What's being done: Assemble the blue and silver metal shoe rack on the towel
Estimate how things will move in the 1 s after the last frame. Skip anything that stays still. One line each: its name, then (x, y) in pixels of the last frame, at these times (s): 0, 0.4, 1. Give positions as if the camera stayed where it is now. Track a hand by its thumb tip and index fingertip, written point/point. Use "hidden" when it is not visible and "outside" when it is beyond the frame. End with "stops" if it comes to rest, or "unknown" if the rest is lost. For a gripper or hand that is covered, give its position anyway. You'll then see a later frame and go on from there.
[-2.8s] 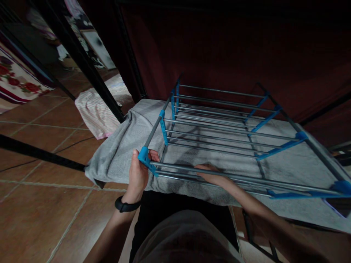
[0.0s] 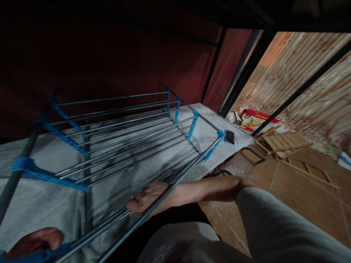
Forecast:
blue and silver metal shoe rack: (129, 150) (141, 152) (137, 157)
right hand: (128, 222)/(132, 210) (131, 211)/(136, 204) (132, 210)/(137, 205)

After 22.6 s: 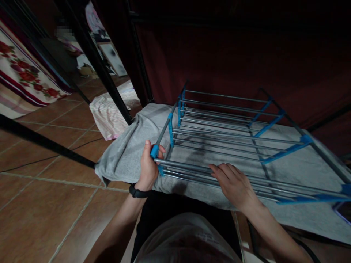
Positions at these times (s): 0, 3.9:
silver metal rod: (233, 178) (255, 88)
left hand: (147, 141)/(163, 153) (157, 152)/(153, 138)
right hand: (214, 175)/(209, 167) outside/(337, 179)

